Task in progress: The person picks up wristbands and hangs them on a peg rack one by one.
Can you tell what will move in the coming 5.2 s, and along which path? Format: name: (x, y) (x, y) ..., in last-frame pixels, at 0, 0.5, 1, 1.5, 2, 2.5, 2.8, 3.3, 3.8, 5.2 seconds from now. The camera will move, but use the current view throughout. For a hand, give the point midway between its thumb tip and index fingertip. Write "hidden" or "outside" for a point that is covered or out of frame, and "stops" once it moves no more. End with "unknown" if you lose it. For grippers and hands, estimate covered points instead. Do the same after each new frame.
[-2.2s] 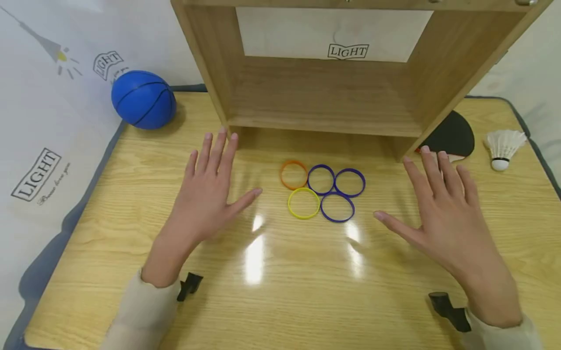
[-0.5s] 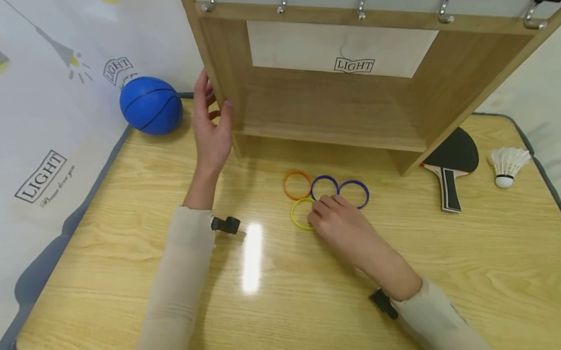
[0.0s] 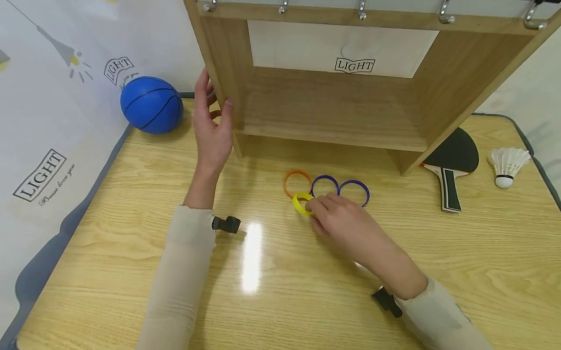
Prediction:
yellow wristband: (302, 204) (300, 219) (305, 208) (315, 201) (288, 182) (217, 64) (205, 31) (209, 37) (222, 35) (222, 35)
right hand: (310, 213) (313, 217) (316, 207) (320, 201) (299, 176) (242, 55) (232, 24) (232, 32) (270, 57) (303, 199)

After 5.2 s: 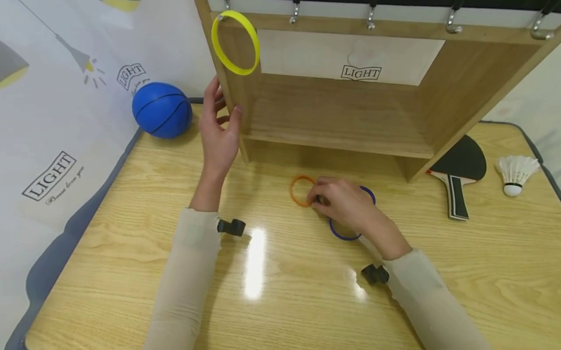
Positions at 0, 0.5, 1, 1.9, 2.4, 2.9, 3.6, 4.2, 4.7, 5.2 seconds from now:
orange wristband: (303, 192) (302, 186) (303, 185) (284, 64) (290, 45) (291, 48) stops
blue wristband: (329, 196) (329, 196) (329, 196) (329, 196) (329, 196) (329, 196) (329, 196) (329, 196) (330, 198) (334, 181)
right hand: (309, 205) (307, 195) (309, 185) (310, 62) (317, 42) (317, 54) (353, 142) (334, 200) (327, 211) (337, 183)

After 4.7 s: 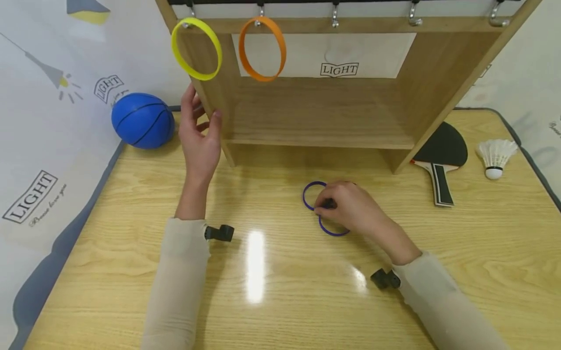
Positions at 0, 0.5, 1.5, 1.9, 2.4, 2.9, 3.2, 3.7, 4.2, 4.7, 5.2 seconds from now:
blue wristband: (316, 195) (318, 179) (324, 112) (329, 47) stops
blue wristband: (344, 197) (344, 197) (344, 197) (344, 197) (344, 197) (344, 197) (344, 197) (344, 197) (346, 195) (346, 182) (343, 189)
right hand: (314, 209) (321, 180) (342, 101) (355, 40) (352, 48) (361, 90) (359, 151) (352, 184) (354, 205) (350, 191) (347, 185)

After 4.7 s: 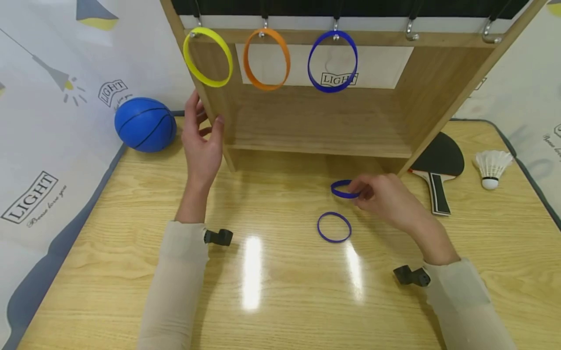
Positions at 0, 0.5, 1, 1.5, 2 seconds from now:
blue wristband: (345, 189) (342, 195) (379, 106) (399, 60) (398, 62)
right hand: (349, 198) (346, 191) (406, 102) (429, 59) (430, 100)

